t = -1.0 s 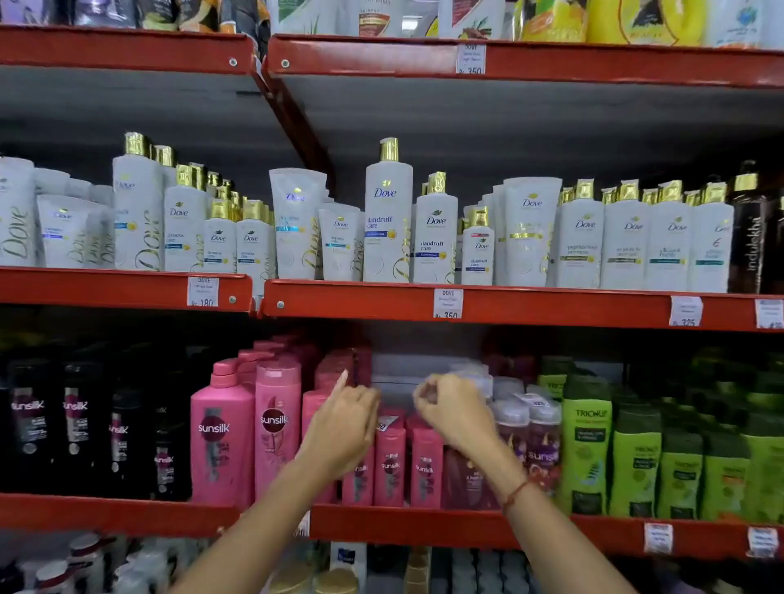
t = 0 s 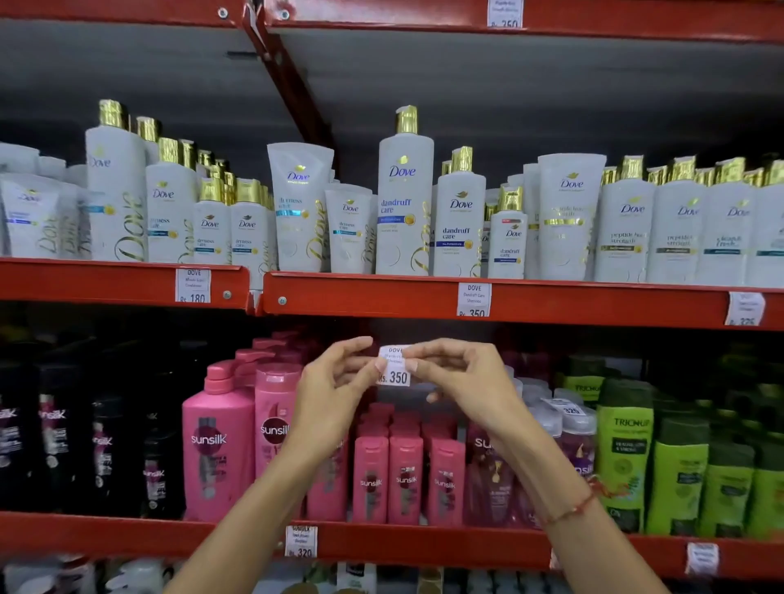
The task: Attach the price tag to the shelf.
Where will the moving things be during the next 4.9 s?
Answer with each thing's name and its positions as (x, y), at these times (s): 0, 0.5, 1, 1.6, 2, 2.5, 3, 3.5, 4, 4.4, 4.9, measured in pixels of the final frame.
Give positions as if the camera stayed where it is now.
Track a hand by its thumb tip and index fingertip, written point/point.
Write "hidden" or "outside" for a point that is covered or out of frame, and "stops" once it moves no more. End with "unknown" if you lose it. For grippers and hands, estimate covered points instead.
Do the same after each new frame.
white Dove Rs. 350 price tag: (394, 366) (392, 342) (367, 323) (330, 294) (327, 294) stops
white Dove Rs. 325 price tag: (565, 407) (565, 407) (565, 407) (565, 407) (565, 407) (565, 407) (565, 407) (561, 402) (603, 328) (616, 312) (603, 313)
left hand: (381, 362)/(377, 341) (384, 346)/(368, 308) (357, 329)/(355, 306) (317, 296)/(317, 282) (310, 301)/(309, 292) (413, 342)/(411, 332) (562, 402)/(552, 411) (565, 431)/(556, 419) (582, 313)/(570, 295) (601, 306)/(603, 304) (591, 310)/(594, 297)
right hand: (405, 364)/(403, 357) (408, 348)/(401, 333) (376, 330)/(377, 310) (335, 294)/(335, 281) (338, 300)/(338, 290) (439, 335)/(435, 325) (590, 385)/(586, 385) (575, 393)/(560, 385) (622, 326)/(615, 311) (652, 312)/(637, 293) (628, 311)/(623, 295)

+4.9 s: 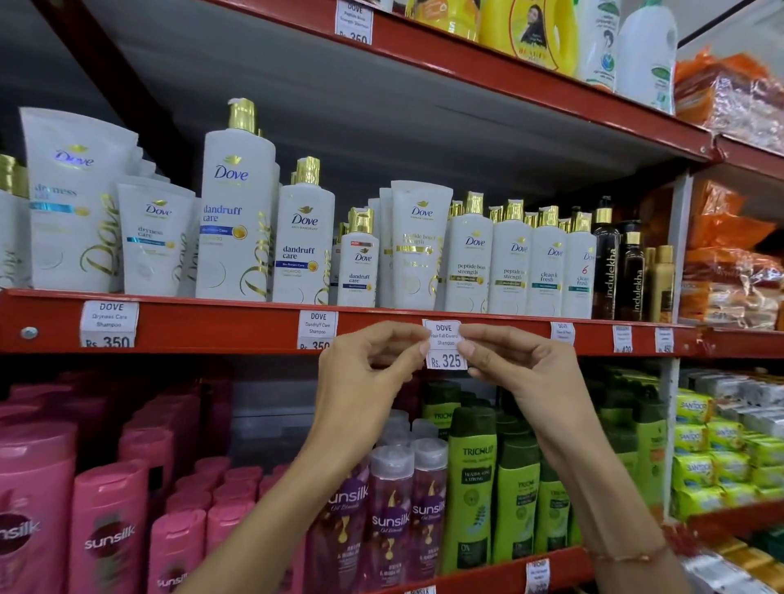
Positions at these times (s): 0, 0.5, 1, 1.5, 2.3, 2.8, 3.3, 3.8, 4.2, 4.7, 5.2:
white Dove Rs. 325 price tag: (445, 345) (435, 334) (436, 333) (442, 324) stops
left hand: (430, 344)/(432, 330) (428, 331)/(428, 317) (427, 334)/(420, 333) (375, 414)/(373, 406) outside outside outside outside outside outside outside
right hand: (463, 345)/(460, 328) (449, 332)/(449, 319) (449, 337)/(447, 321) (412, 418)/(410, 404) outside outside outside outside outside outside outside

